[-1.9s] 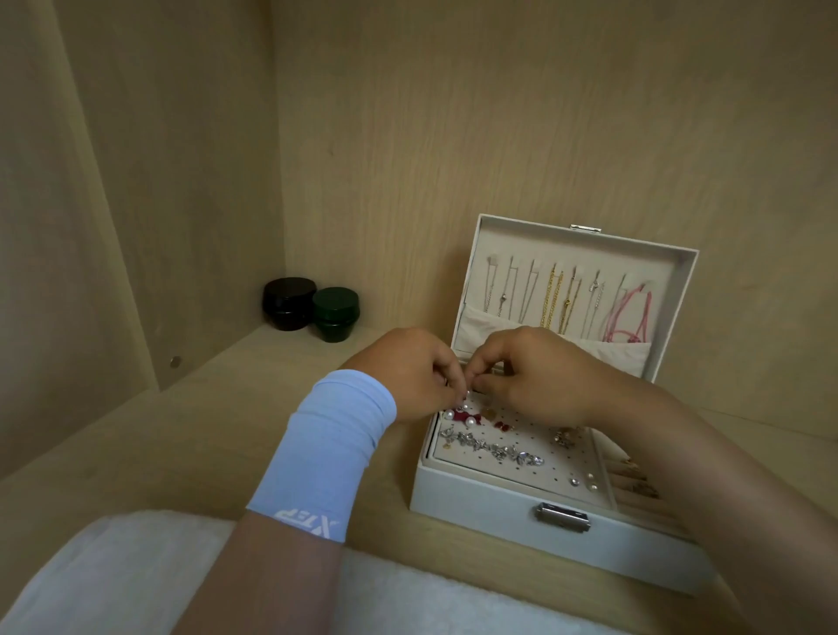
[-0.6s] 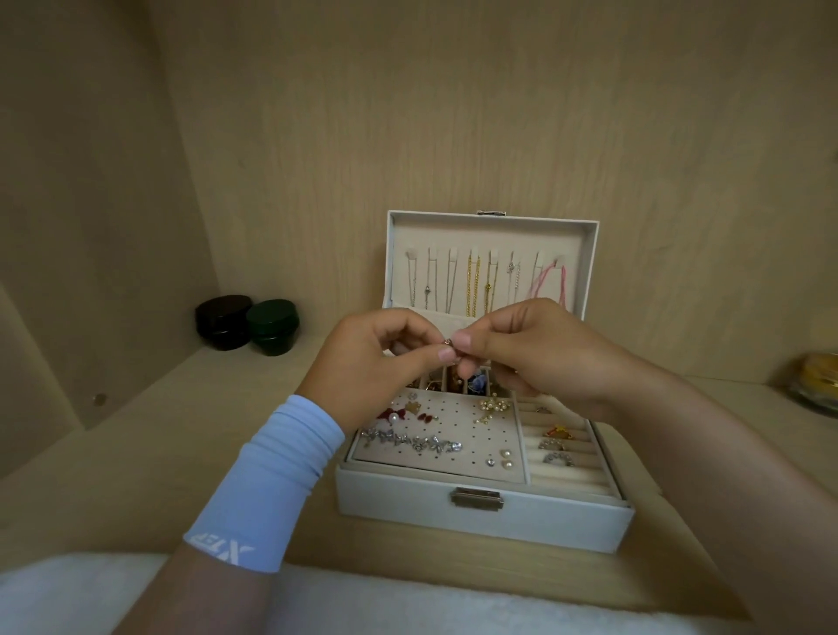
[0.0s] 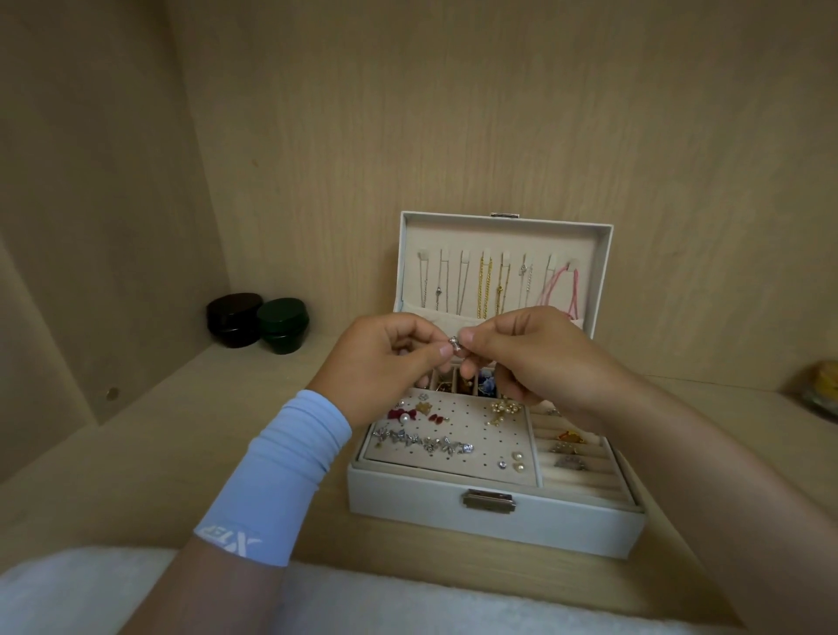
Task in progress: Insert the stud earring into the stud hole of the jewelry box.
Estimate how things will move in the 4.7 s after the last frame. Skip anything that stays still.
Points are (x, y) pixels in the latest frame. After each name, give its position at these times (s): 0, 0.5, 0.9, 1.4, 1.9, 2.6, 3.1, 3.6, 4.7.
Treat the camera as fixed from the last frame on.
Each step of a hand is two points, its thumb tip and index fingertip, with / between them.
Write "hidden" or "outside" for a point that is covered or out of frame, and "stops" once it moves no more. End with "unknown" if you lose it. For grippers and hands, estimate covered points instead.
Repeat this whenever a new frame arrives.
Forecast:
silver stud earring: (456, 344) (444, 342) (464, 363) (476, 438) (450, 418) (389, 435) (390, 442) hidden (398, 440)
left hand: (448, 350)/(451, 352) (438, 346)/(447, 353) (457, 371)/(464, 373) (472, 438)/(477, 437) (442, 423)/(452, 413) (394, 405)/(407, 401) (395, 401)/(411, 401) (388, 436)/(392, 442) (384, 408)/(402, 413)
right hand: (463, 333)/(457, 349) (450, 348)/(441, 337) (471, 370)/(463, 365) (482, 441)/(484, 439) (457, 424)/(464, 422) (399, 439)/(404, 443) (399, 452)/(403, 458) (400, 426)/(393, 426) (426, 409)/(412, 409)

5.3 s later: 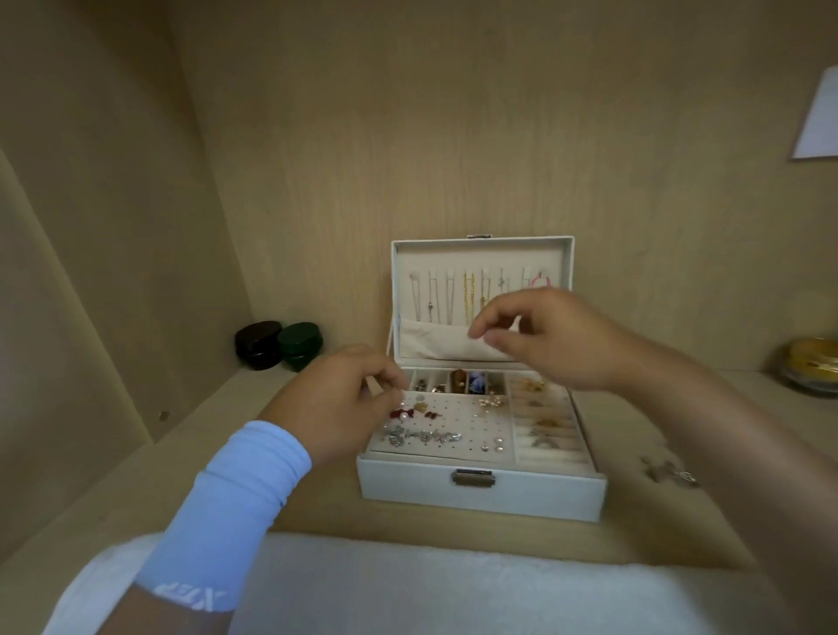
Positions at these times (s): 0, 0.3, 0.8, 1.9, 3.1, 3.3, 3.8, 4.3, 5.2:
small crystal stud earring: hidden hidden hidden (716, 455) (646, 397) (560, 382) (473, 387) (439, 368) (417, 374)
left hand: (401, 393)/(413, 394) (609, 379)/(624, 380) (687, 449)/(696, 444) (671, 406)/(682, 415) (568, 389)/(568, 392) (500, 408)/(502, 407) (474, 401)/(484, 396) (440, 374)/(446, 369) (418, 379)/(424, 378)
right hand: (484, 334)/(470, 338) (671, 387)/(656, 390) (705, 455)/(697, 447) (714, 463)/(708, 450) (644, 397)/(647, 401) (567, 385)/(566, 384) (476, 387)/(470, 380) (442, 367)/(445, 350) (420, 371)/(418, 366)

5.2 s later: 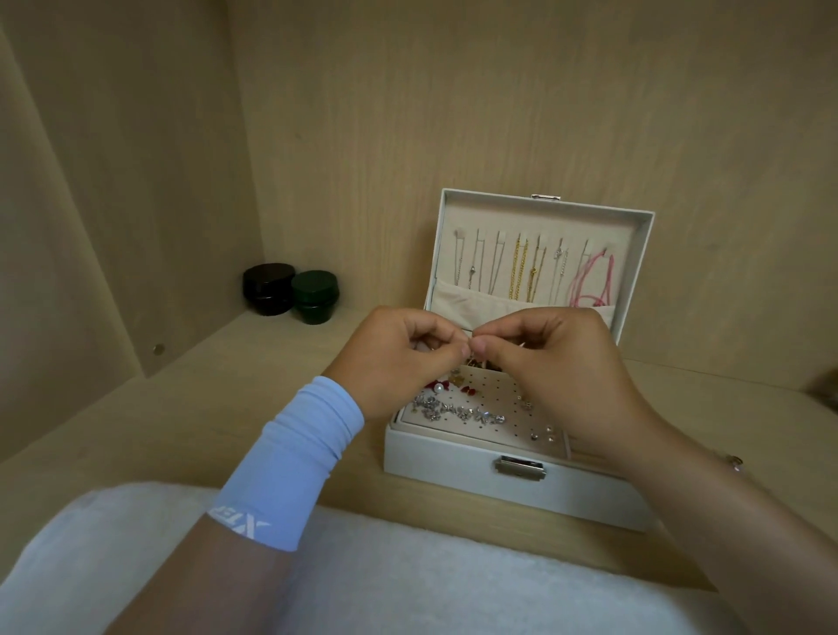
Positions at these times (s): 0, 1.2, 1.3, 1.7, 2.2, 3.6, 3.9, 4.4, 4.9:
small crystal stud earring: (469, 343) (443, 412) stops
left hand: (469, 348)/(476, 348) (441, 326)/(450, 327) (440, 325)/(449, 324) (443, 320)/(455, 315) (476, 333)/(469, 312) (461, 403)/(470, 399) (464, 398)/(475, 394) (512, 368)/(522, 370) (502, 365)/(515, 367)
right hand: (475, 339)/(473, 334) (445, 423)/(435, 416) (450, 422)/(432, 412) (485, 362)/(465, 361) (474, 355)/(458, 336) (464, 424)/(462, 429) (501, 364)/(495, 372) (522, 400)/(502, 387) (515, 378)/(511, 379)

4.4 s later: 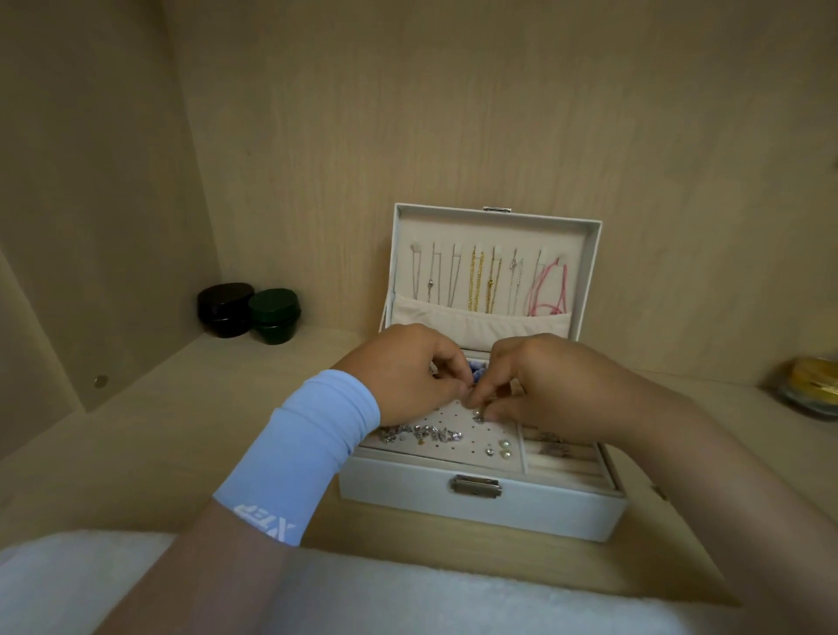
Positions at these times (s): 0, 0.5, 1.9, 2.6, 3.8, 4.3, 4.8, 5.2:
square silver stud earring: (478, 416) (478, 416) (478, 416) (471, 427) (456, 326) (452, 329) (418, 315) (427, 376)
left hand: (467, 383)/(477, 384) (457, 380)/(469, 381) (457, 368)/(464, 367) (455, 380)/(465, 376) (453, 334)/(455, 329) (443, 333)/(454, 311) (412, 313)/(423, 316) (400, 352)/(426, 361)
right hand: (478, 414)/(458, 403) (471, 392)/(468, 393) (480, 405)/(471, 398) (467, 430)/(455, 416) (460, 316)/(457, 329) (457, 328)/(449, 345) (421, 318)/(417, 310) (432, 370)/(428, 372)

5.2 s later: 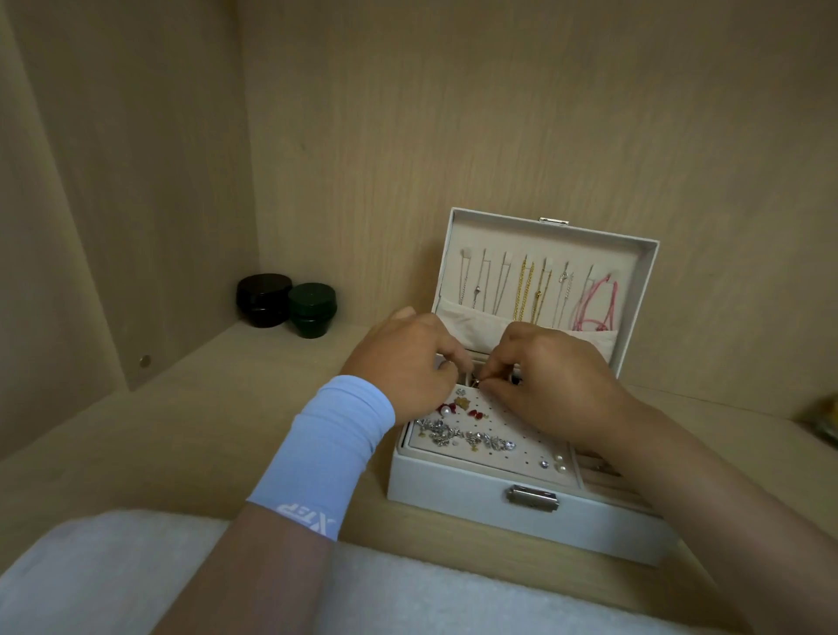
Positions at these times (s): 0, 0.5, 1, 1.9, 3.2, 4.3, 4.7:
gold and pearl stud earring: (515, 394) (515, 394) (515, 394) (532, 341) (524, 399) (530, 351) (542, 339)
left hand: (453, 356)/(478, 367) (454, 366)/(473, 384) (464, 377)/(487, 387) (517, 338)/(527, 321) (501, 371)/(512, 371) (535, 361)/(539, 347) (541, 342)/(547, 333)
right hand: (482, 377)/(476, 379) (485, 380)/(479, 389) (512, 361)/(502, 365) (548, 329)/(533, 328) (524, 399)/(514, 393) (538, 360)/(540, 347) (545, 350)/(546, 328)

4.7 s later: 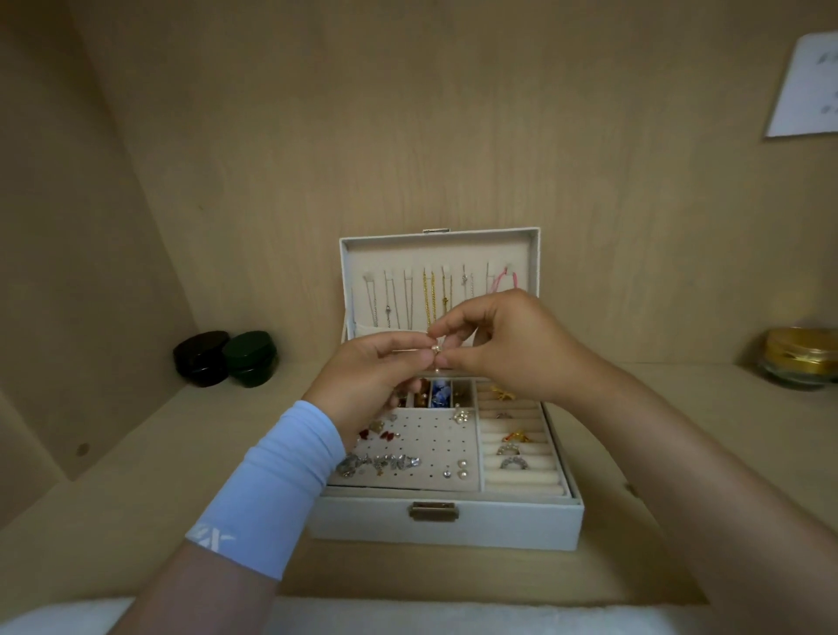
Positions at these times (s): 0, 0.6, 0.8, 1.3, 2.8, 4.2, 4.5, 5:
gold and pearl stud earring: (436, 350) (461, 413) (459, 415) (462, 411) (430, 367) (431, 414) (430, 416) (445, 413)
left hand: (432, 354)/(439, 343) (462, 414)/(470, 404) (459, 414)/(468, 403) (461, 408)/(467, 401) (429, 373)/(436, 358) (402, 397)/(419, 387) (405, 386)/(424, 381) (440, 404)/(452, 403)
right hand: (435, 362)/(431, 340) (464, 421)/(463, 417) (462, 420)/(462, 418) (475, 429)/(471, 426) (435, 376)/(439, 373) (434, 414)/(418, 411) (435, 401)/(418, 386) (457, 405)/(451, 408)

